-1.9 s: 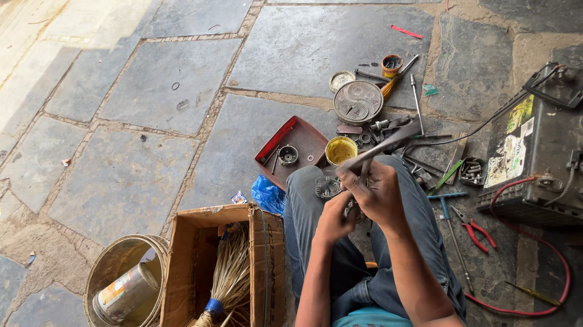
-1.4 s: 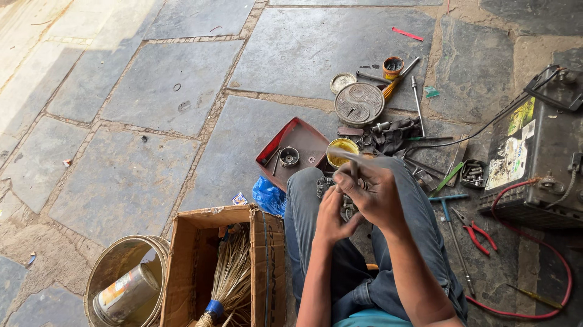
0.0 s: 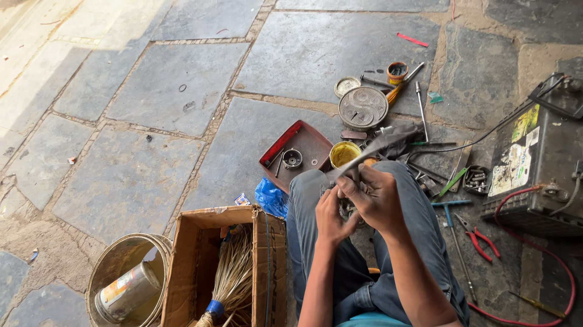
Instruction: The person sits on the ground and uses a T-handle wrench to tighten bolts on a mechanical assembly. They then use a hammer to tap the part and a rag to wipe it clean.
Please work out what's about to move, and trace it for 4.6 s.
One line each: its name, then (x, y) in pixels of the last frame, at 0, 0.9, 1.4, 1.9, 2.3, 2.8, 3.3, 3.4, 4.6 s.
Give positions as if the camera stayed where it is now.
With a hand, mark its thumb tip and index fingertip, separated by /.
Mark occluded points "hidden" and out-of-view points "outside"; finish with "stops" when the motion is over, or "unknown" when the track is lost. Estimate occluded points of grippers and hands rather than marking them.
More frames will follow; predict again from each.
metal T-handle wrench: (361, 160) (400, 172) (380, 163) (387, 175) (384, 178) (367, 159) (377, 175) (383, 174) (378, 168)
left hand: (362, 211)/(348, 187) (365, 213)/(365, 191) (369, 217)/(356, 187) (373, 216)/(349, 187) (359, 217)/(364, 192) (364, 213)/(345, 185) (366, 215)/(354, 200) (348, 211)/(348, 202) (324, 197)/(340, 197)
right hand: (341, 181)/(341, 181) (356, 171)/(355, 172) (352, 172)/(353, 174) (354, 173)/(353, 174) (351, 173)/(351, 175) (346, 176)/(346, 177) (349, 175)/(350, 171) (349, 178)/(351, 172) (363, 184)/(369, 178)

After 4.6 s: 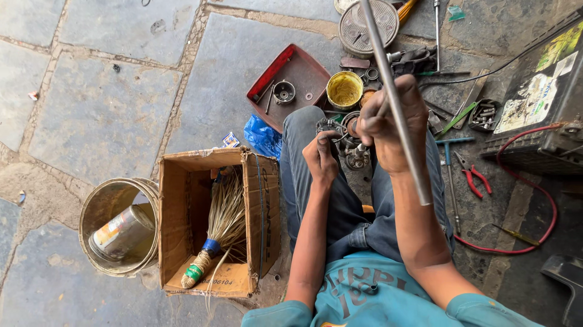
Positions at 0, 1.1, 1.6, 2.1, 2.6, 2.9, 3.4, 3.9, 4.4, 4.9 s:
metal T-handle wrench: (393, 100) (363, 126) (357, 104) (367, 114) (383, 133) (378, 104) (373, 114) (378, 115) (377, 110) (389, 115)
small metal mechanical assembly: (346, 138) (341, 136) (345, 149) (335, 141) (347, 141) (339, 133) (340, 128) (340, 133) (335, 134) (342, 135)
left hand: (321, 135)/(337, 134) (330, 139)/(334, 133) (360, 152)/(355, 132) (352, 152)/(353, 147) (362, 150)/(352, 134) (364, 151)/(360, 135) (367, 148)/(354, 132) (363, 150)/(360, 138) (354, 150)/(356, 131) (359, 148)/(349, 125)
right hand: (373, 121)/(378, 113) (370, 134)/(364, 134) (358, 124)/(352, 118) (356, 135)/(354, 115) (366, 128)/(361, 115) (361, 128)/(369, 111) (365, 122)/(360, 119) (377, 130)/(366, 127) (379, 128)/(367, 112) (374, 132)/(381, 118)

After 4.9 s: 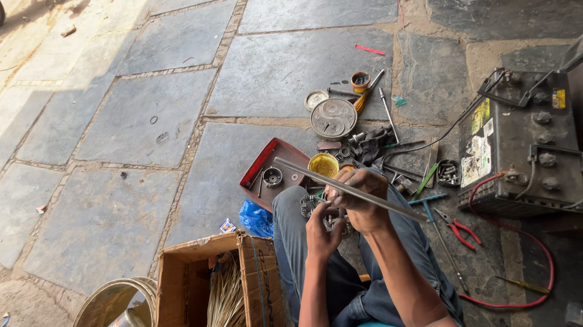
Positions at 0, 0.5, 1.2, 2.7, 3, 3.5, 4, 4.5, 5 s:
metal T-handle wrench: (348, 190) (349, 205) (337, 201) (350, 201) (352, 201) (368, 160) (344, 183) (351, 179) (357, 184)
left hand: (342, 220)/(329, 200) (339, 223)/(344, 215) (346, 219)/(348, 210) (347, 209)/(346, 204) (350, 207)/(348, 203) (349, 209)/(350, 205) (347, 226)/(345, 201) (344, 221)/(343, 211) (346, 227)/(343, 204)
right hand: (339, 204)/(343, 192) (350, 201)/(337, 200) (335, 190)/(278, 179) (317, 179)/(315, 171) (317, 186)/(327, 162) (300, 212)/(292, 205) (357, 193)/(334, 179) (363, 165)/(345, 172) (342, 190)/(341, 193)

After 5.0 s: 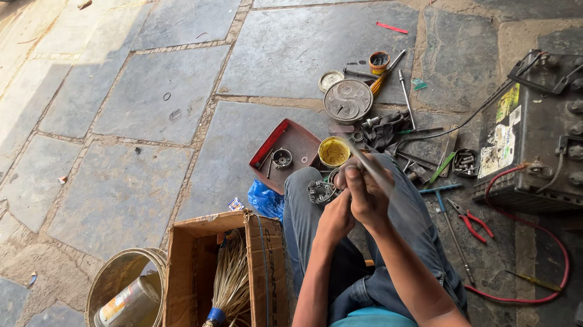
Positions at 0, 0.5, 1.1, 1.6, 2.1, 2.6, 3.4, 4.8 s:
metal T-handle wrench: (366, 164) (347, 163) (356, 159) (360, 165) (366, 177) (359, 171) (366, 160) (353, 168)
left hand: (353, 210)/(352, 186) (349, 212)/(350, 195) (350, 205)/(347, 196) (348, 208)/(347, 188) (356, 206)/(347, 193) (353, 200)/(339, 183) (352, 210)/(350, 195) (346, 205)/(335, 200)
right hand: (350, 169)/(349, 172) (338, 173)/(335, 178) (336, 168)/(337, 181) (335, 166)/(335, 175) (335, 166)/(336, 174) (336, 167)/(337, 175) (336, 164)/(336, 173) (330, 170)/(329, 176)

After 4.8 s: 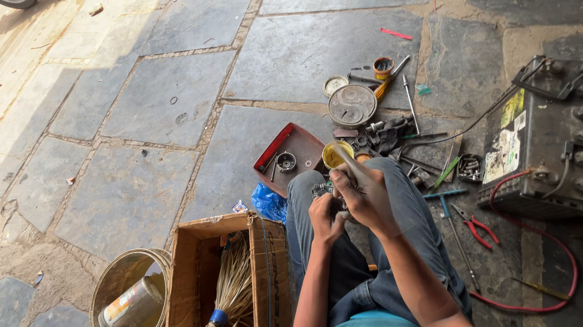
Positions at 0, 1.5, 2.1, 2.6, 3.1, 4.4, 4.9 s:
metal T-handle wrench: (357, 173) (338, 162) (334, 173) (326, 158) (332, 172) (346, 177) (335, 168)
left hand: (350, 209)/(339, 204) (348, 209)/(343, 199) (340, 192)/(340, 182) (345, 215)/(343, 196) (346, 215)/(343, 199) (351, 213)/(347, 193) (349, 206)/(340, 185)

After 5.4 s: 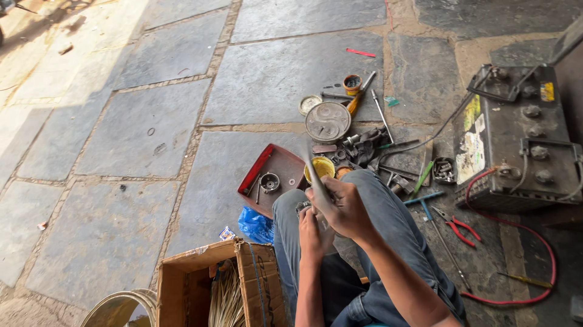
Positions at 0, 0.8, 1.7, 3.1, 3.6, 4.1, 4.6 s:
metal T-handle wrench: (315, 180) (326, 191) (312, 180) (326, 177) (332, 164) (348, 161) (353, 186)
small metal mechanical assembly: (308, 208) (311, 213) (306, 212) (329, 201) stops
left hand: (335, 223)/(321, 202) (339, 228)/(328, 206) (335, 227)/(327, 205) (340, 222)/(336, 206) stops
right hand: (310, 193)/(312, 198) (311, 193)/(312, 194) (305, 196)/(307, 201) (320, 188)/(329, 186) (328, 175)/(329, 177) (365, 173)/(346, 172) (366, 197)/(339, 183)

